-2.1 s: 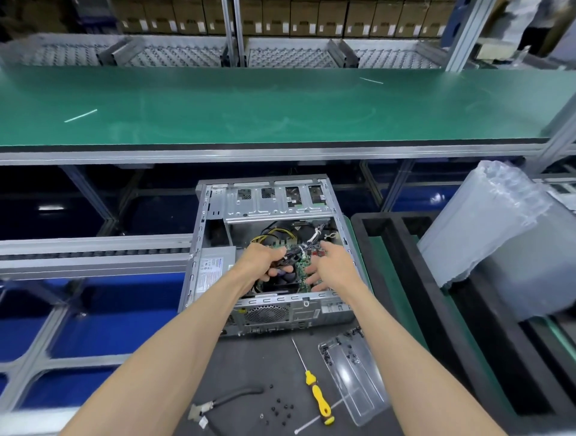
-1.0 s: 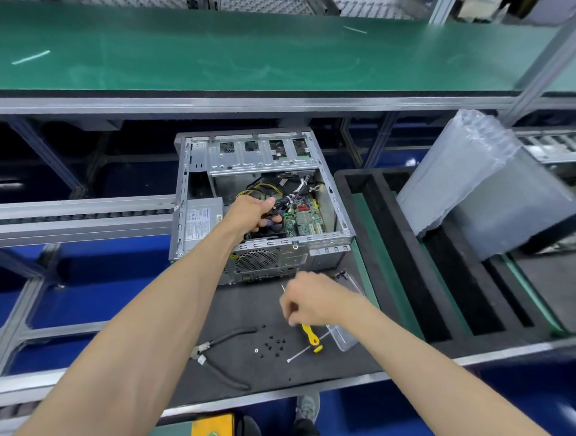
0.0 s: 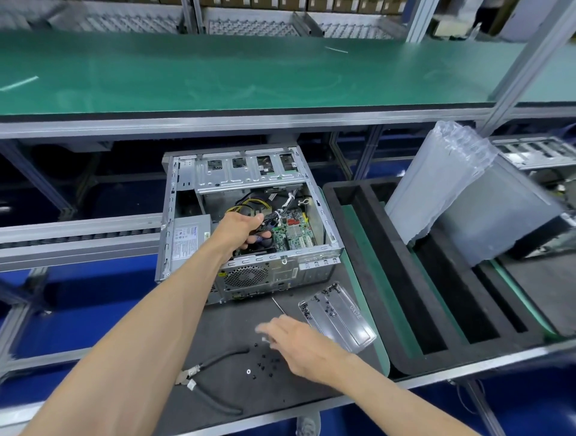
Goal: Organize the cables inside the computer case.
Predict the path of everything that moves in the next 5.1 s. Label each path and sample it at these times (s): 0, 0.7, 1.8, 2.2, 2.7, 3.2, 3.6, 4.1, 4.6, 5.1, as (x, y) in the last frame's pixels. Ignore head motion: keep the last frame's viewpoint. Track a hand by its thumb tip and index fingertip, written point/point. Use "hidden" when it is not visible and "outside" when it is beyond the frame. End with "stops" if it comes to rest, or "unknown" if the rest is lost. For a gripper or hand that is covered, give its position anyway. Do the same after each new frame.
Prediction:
white cable tie: (266, 340) (295, 200) (264, 230) (268, 214) (264, 212) (262, 213) (264, 218) hidden hidden hidden
black cable bundle: (270, 220) (265, 219) (260, 218) (265, 214) (263, 210) (262, 211) (261, 212) hidden hidden hidden
left hand: (259, 212)/(260, 221) (252, 214)/(253, 221) (247, 214)/(251, 217) (253, 214)/(258, 208) (257, 212)/(262, 204) (257, 213)/(263, 205) (257, 213)/(266, 204) (265, 208)/(271, 200) (269, 207)/(272, 202) (270, 217)/(272, 215)
right hand: (280, 338)/(261, 326) (324, 205)/(318, 205) (271, 230)/(265, 228) (278, 210)/(276, 210) (270, 200)/(266, 203) (267, 204)/(266, 206) (262, 206)/(264, 207) (271, 205)/(267, 208) (268, 201)/(268, 218) (278, 221)/(276, 226)

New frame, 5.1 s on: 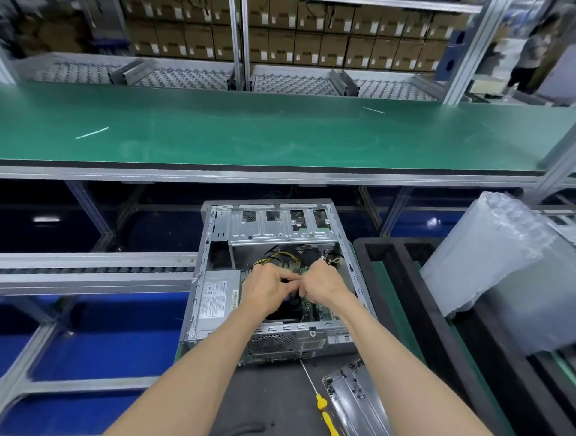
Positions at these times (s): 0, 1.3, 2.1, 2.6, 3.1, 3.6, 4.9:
white cable tie: hidden (306, 276) (305, 276) (306, 267) (302, 260) (304, 260) (289, 253)
black-handled cutting pliers: (243, 429) (243, 429) outside (290, 383) (335, 303) (326, 296) (335, 288)
left hand: (301, 279)/(303, 278) (301, 283)/(301, 285) (300, 281)/(302, 283) (300, 279)/(301, 281) (294, 274)/(301, 274) (288, 276)/(299, 272) (291, 270)/(300, 262)
right hand: (309, 285)/(305, 289) (301, 325)/(305, 327) (249, 425)/(231, 405) (270, 368)/(313, 355) (316, 302)/(353, 301) (316, 300)/(335, 284) (344, 299)/(347, 291)

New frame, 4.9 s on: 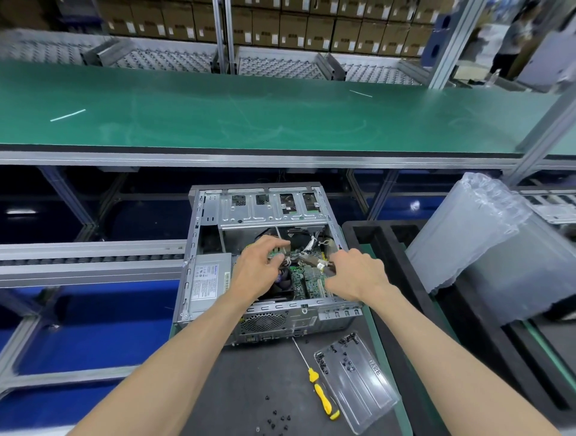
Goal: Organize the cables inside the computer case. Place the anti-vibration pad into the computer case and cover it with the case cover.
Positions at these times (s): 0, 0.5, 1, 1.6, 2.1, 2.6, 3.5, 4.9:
white cable tie: (279, 236) (270, 295) (260, 358) (263, 352) stops
black-handled cutting pliers: (326, 266) (336, 272) (281, 357) (270, 372) stops
black cable bundle: (291, 257) (292, 263) (292, 263) (293, 261) (309, 279) (309, 267) (333, 246) hidden
left hand: (282, 251)/(291, 243) (276, 326)/(292, 325) (255, 371)/(262, 364) (285, 269)/(283, 254) (304, 288)/(313, 284) (294, 281)/(300, 290) (319, 249)/(337, 238) (487, 196)/(479, 205)
right hand: (334, 277)/(337, 270) (337, 284)/(349, 286) (280, 369)/(287, 350) (281, 333)/(287, 336) (328, 271)/(321, 269) (318, 286)/(315, 285) (342, 249)/(332, 238) (477, 242)/(478, 228)

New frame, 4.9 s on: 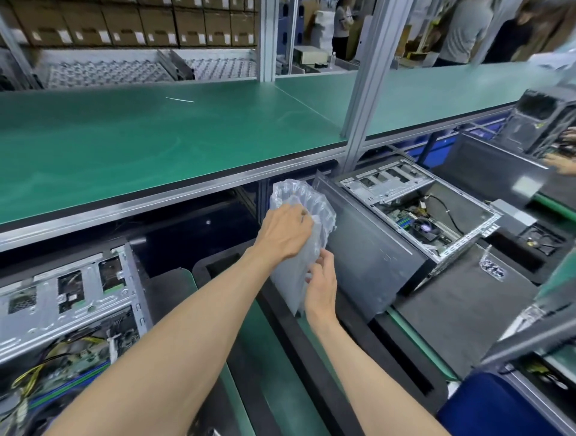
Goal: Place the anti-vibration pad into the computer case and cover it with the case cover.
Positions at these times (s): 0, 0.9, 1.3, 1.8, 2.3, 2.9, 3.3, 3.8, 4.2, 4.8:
clear air-column cushion sheet: (299, 245) (229, 268) (169, 311) (166, 302) (179, 292) (181, 305) (188, 323) (200, 319) (178, 302) (62, 351)
thin white foam sheet: hidden (206, 263) (67, 326) (73, 396) outside (43, 373) (49, 386) outside (17, 400) hidden
left hand: (304, 213)/(303, 223) (183, 286)/(183, 286) (53, 355)/(75, 353) outside outside (41, 378)/(37, 368) (41, 385)/(46, 385) (72, 399)/(62, 404) (74, 386)/(73, 369) outside
right hand: (313, 264)/(310, 248) (240, 290)/(245, 276) (146, 338)/(106, 306) outside outside/(32, 382) (69, 434)/(64, 356) (82, 417)/(89, 364) (140, 388)/(146, 395) (160, 341)/(111, 313) outside

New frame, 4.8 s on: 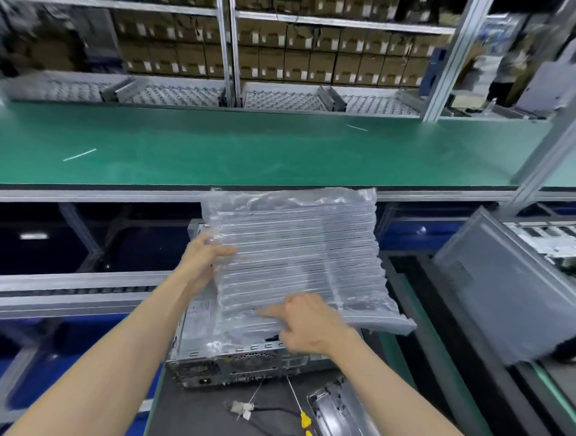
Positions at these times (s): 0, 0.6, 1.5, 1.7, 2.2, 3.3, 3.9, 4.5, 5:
clear air-column cushion sheet: (297, 265) (306, 289) (232, 294) (233, 301) (246, 304) (270, 305) (279, 298) stops
left hand: (236, 252)/(229, 235) (213, 291)/(235, 294) (180, 285)/(174, 280) (185, 289)/(173, 274) (202, 287)/(184, 264) (252, 283)/(244, 247) (270, 284)/(253, 266) (271, 275)/(245, 252) (270, 306)/(268, 276)
right hand: (288, 322)/(252, 298) (314, 316)/(298, 277) (293, 289)/(305, 254) (294, 302)/(306, 266) (279, 309)/(288, 279) (264, 318)/(259, 290) (272, 316)/(267, 291) (279, 315)/(276, 282) (286, 313)/(286, 280)

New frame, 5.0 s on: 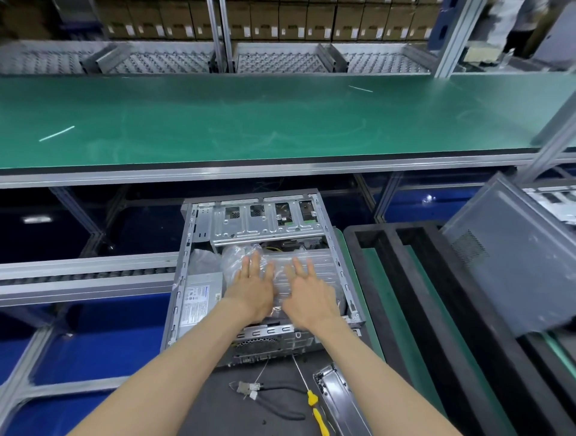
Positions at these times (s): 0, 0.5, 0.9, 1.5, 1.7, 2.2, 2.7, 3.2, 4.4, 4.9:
clear air-column cushion sheet: (281, 279) (281, 282) (283, 279) (282, 282) (281, 281) (282, 278) (264, 278) stops
gray metal case cover: (515, 253) (515, 253) (515, 253) (515, 253) (515, 253) (515, 253) (515, 253) (515, 253) (479, 238) (494, 234)
left hand: (272, 288)/(268, 257) (281, 300)/(270, 252) (284, 293)/(279, 247) (295, 293)/(301, 259) (282, 286)/(297, 265) (282, 296)/(286, 279) (342, 274)/(347, 275) (420, 277)/(419, 265) (530, 220)/(526, 232) (542, 204)/(544, 201)
right hand: (289, 295)/(288, 261) (305, 298)/(310, 260) (298, 302)/(310, 263) (303, 299)/(307, 260) (310, 298)/(308, 262) (307, 299)/(310, 264) (375, 279)/(367, 255) (469, 277)/(470, 267) (534, 246)/(527, 238) (567, 220)/(562, 208)

